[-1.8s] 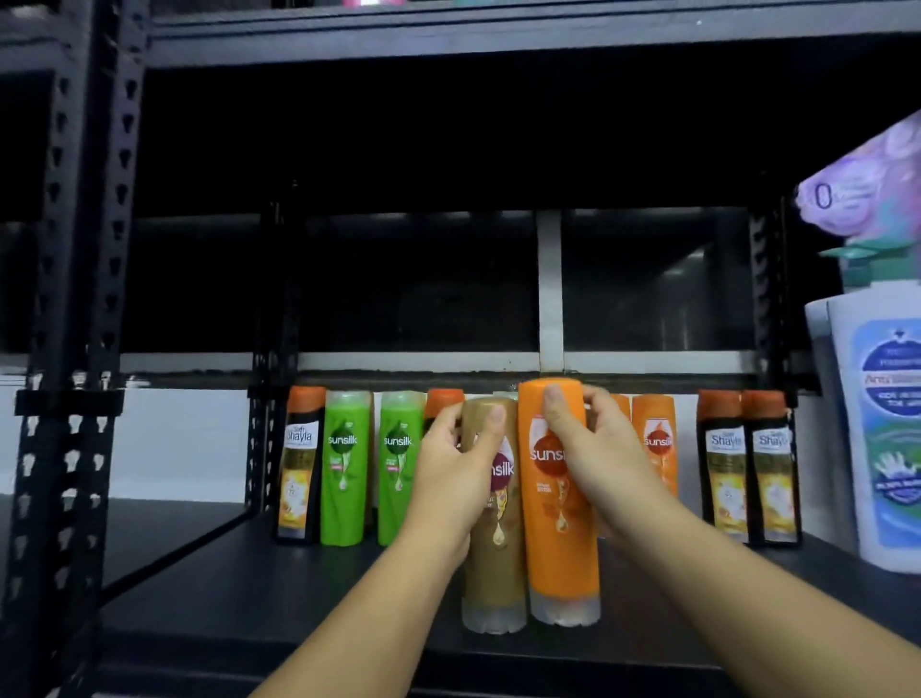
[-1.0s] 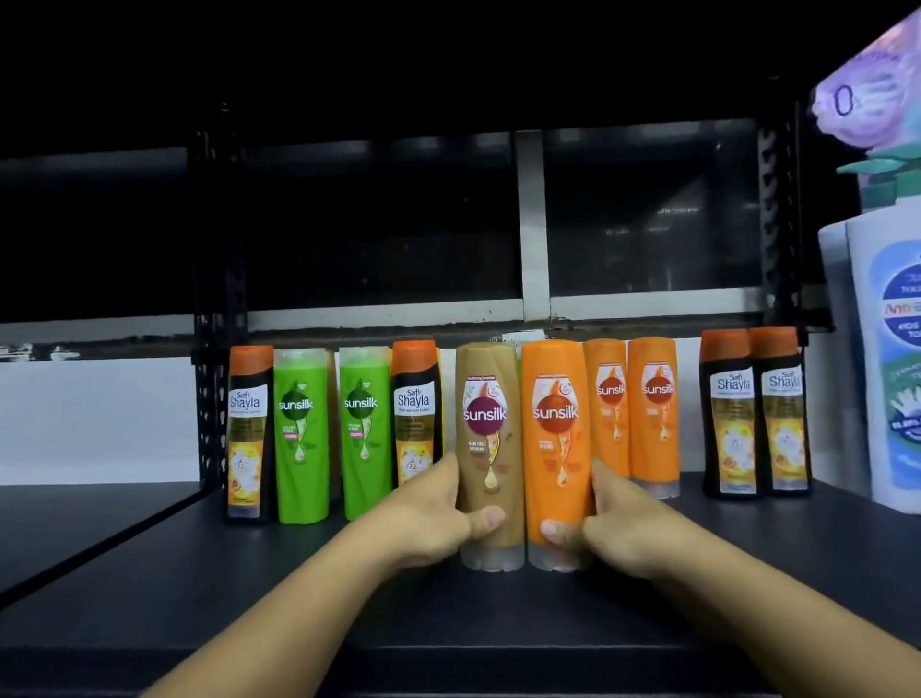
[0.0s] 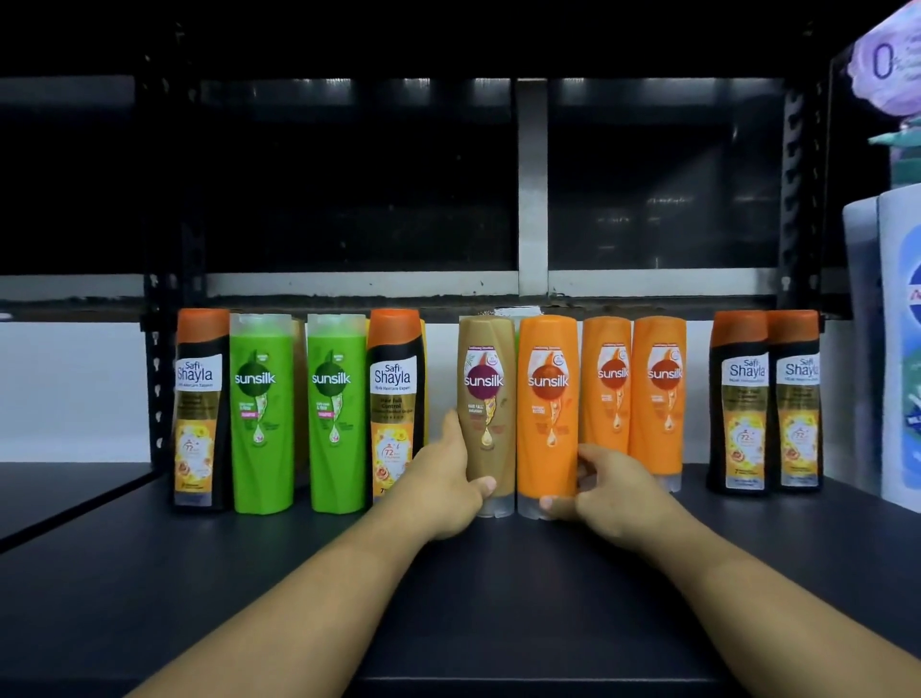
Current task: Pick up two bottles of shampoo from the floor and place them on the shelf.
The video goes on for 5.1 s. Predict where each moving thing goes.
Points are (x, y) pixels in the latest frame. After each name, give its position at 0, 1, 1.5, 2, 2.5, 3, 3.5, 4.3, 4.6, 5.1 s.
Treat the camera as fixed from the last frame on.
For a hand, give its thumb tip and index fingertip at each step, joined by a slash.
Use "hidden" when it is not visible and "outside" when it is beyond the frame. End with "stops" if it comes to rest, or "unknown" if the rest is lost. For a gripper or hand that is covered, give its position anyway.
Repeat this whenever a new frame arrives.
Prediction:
left hand: (493, 475)/(472, 417) (494, 474)/(473, 431) (492, 474)/(469, 439) (489, 519)/(465, 502) (504, 602)/(487, 582) outside unknown
right hand: (538, 498)/(555, 453) (539, 493)/(567, 443) (541, 491)/(570, 448) (531, 511)/(541, 520) (552, 606)/(531, 558) outside unknown

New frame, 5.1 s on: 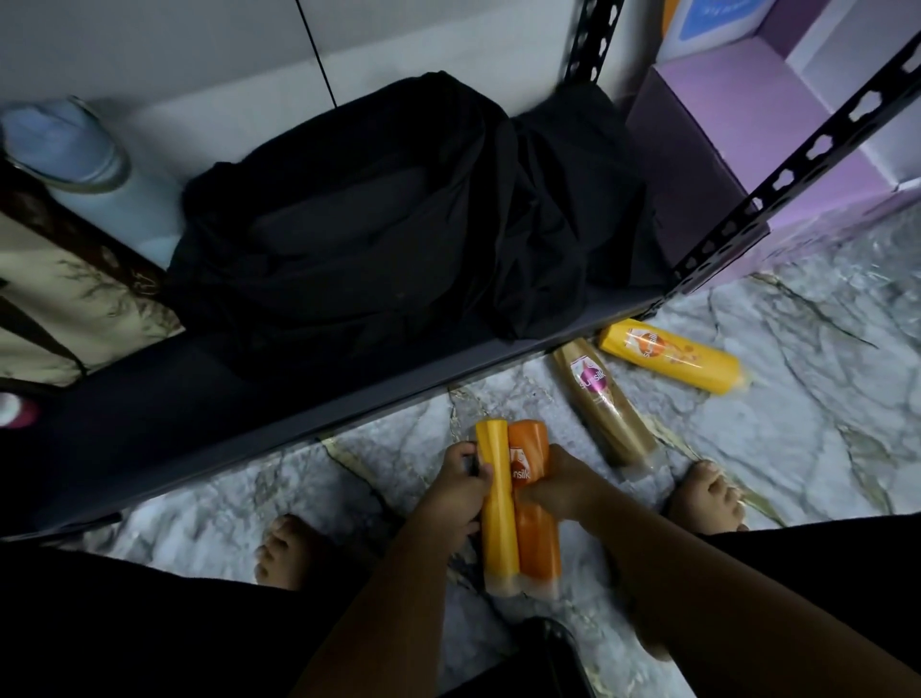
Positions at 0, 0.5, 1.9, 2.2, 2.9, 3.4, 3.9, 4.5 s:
yellow Sunsilk bottle: (498, 507) (507, 509) (331, 560) hidden hidden hidden hidden hidden
orange Sunsilk bottle: (535, 507) (553, 505) (546, 403) hidden hidden hidden hidden hidden
left hand: (488, 463)/(482, 450) (522, 490)/(493, 445) (392, 363)/(306, 241) unknown
right hand: (514, 503)/(517, 475) (543, 502)/(527, 474) (551, 315)/(610, 177) unknown

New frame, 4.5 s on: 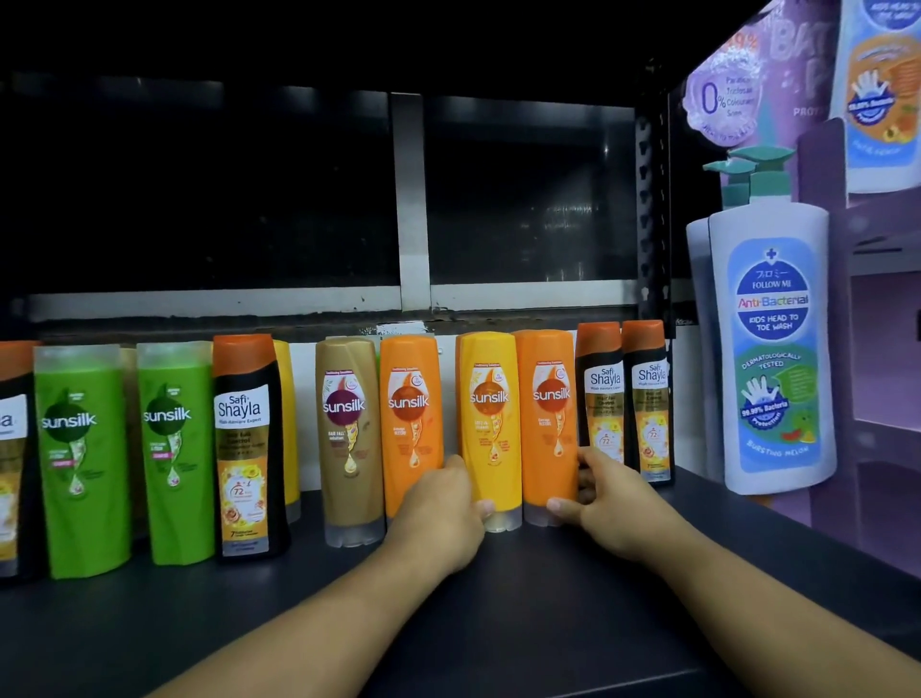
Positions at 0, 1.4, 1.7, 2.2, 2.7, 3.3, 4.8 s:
yellow Sunsilk bottle: (489, 430) (487, 479) stops
orange Sunsilk bottle: (547, 426) (548, 455) stops
left hand: (492, 496)/(470, 480) outside unknown
right hand: (546, 504)/(560, 449) outside unknown

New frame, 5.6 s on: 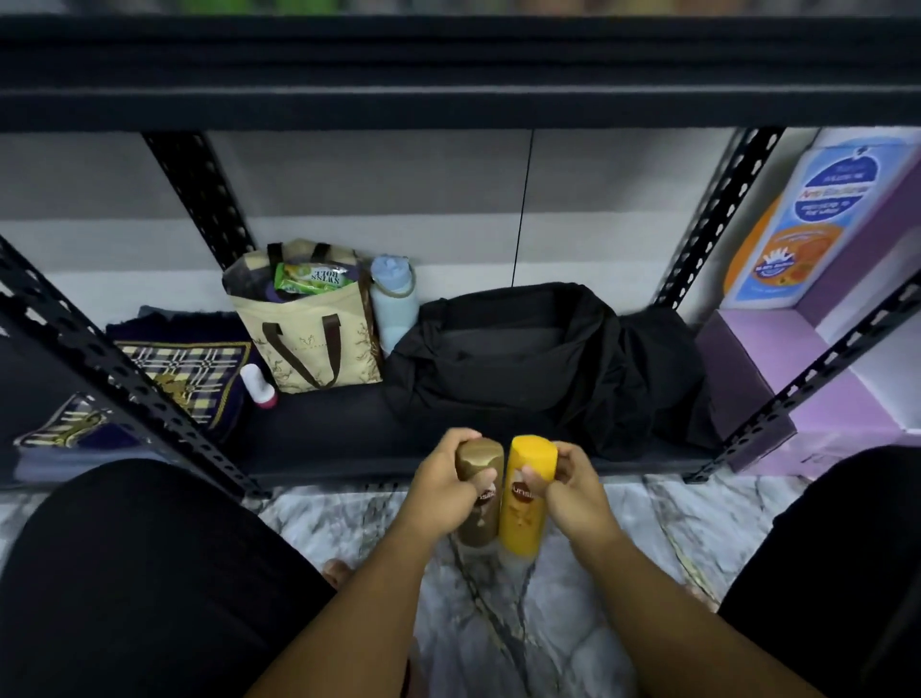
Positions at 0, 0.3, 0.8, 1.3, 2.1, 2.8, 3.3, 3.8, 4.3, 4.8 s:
gold Sunsilk bottle: (479, 496) (498, 399) outside outside outside outside outside outside stops
yellow Sunsilk bottle: (527, 496) (564, 395) outside outside outside outside outside outside outside outside
left hand: (493, 470)/(485, 440) (511, 342)/(502, 312) unknown
right hand: (522, 470)/(538, 453) (569, 337)/(578, 319) unknown

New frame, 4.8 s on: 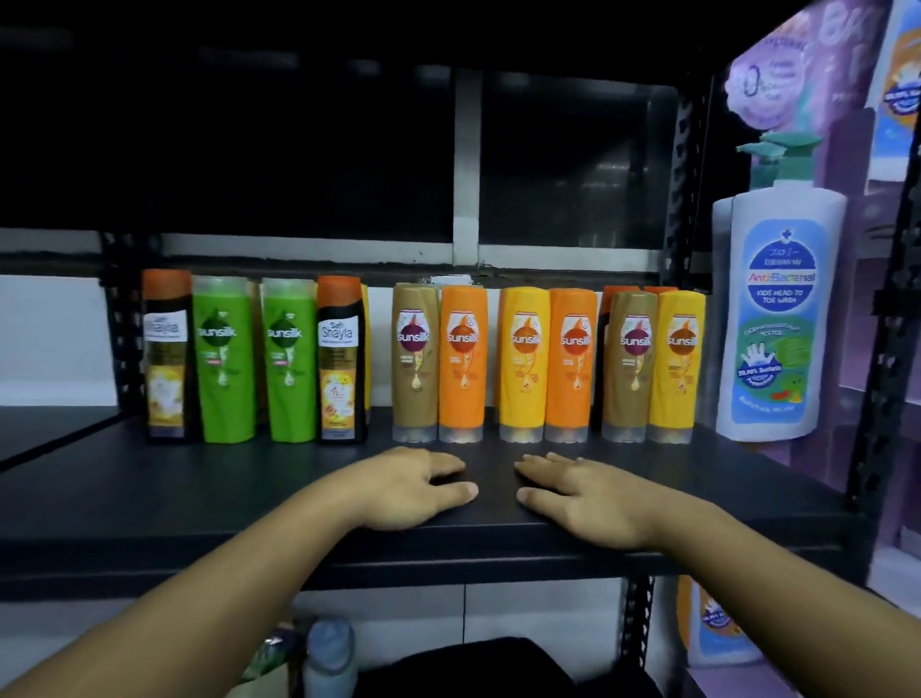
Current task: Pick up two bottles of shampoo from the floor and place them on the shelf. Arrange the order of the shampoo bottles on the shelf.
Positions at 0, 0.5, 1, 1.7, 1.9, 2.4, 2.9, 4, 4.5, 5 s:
left hand: (480, 483)/(470, 457) (456, 484)/(440, 472) (457, 487)/(439, 465) (460, 503)/(451, 468) (455, 499)/(446, 474) (413, 317)/(409, 335) (366, 123)/(384, 172) outside outside outside
right hand: (519, 487)/(513, 455) (475, 491)/(478, 464) (487, 488)/(488, 484) (495, 500)/(491, 491) (496, 502)/(492, 491) (491, 313)/(479, 332) (434, 76)/(442, 135) outside outside outside

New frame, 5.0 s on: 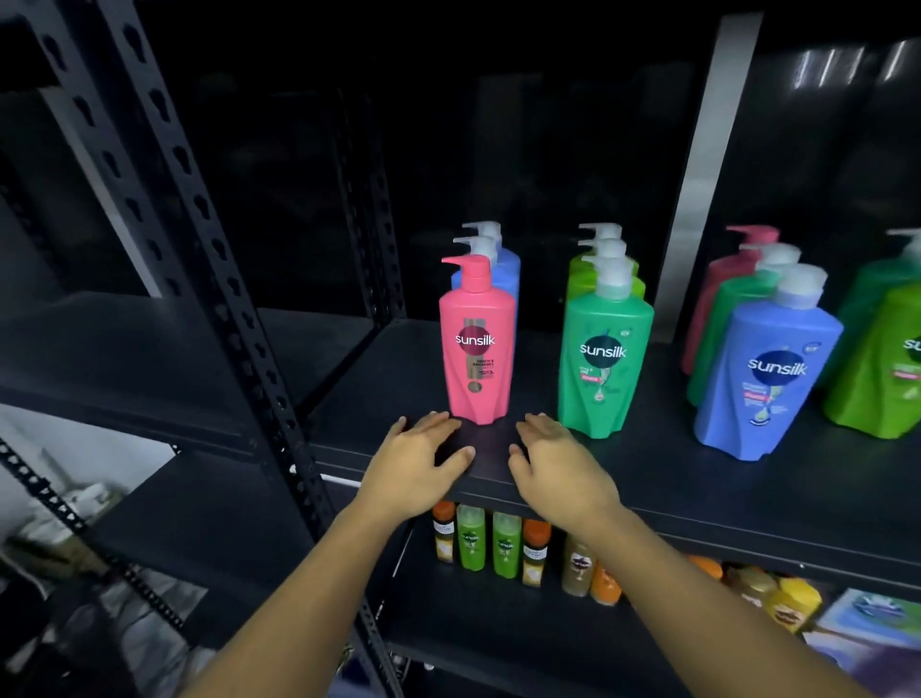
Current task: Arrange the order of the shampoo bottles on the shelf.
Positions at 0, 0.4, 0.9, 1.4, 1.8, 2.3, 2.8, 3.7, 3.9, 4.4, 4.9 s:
pink Sunsilk pump bottle: (478, 350) (478, 350) (453, 350) (423, 334) (409, 300) stops
left hand: (467, 446)/(456, 414) (463, 424)/(436, 392) (465, 407)/(448, 356) (435, 383)/(421, 343) (416, 346)/(402, 325) (427, 391)/(415, 364) (429, 389)/(418, 368) (464, 418)/(467, 397) (539, 448)/(544, 419) (562, 437)/(551, 401) (564, 433)/(554, 398)
right hand: (515, 444)/(521, 422) (509, 444)/(529, 388) (482, 427)/(478, 381) (459, 422)/(481, 392) (460, 418)/(480, 388) (471, 401)/(509, 367) (478, 378)/(511, 354) (501, 447)/(497, 419) (563, 473)/(562, 459) (710, 441)/(800, 419) (693, 423)/(778, 396)

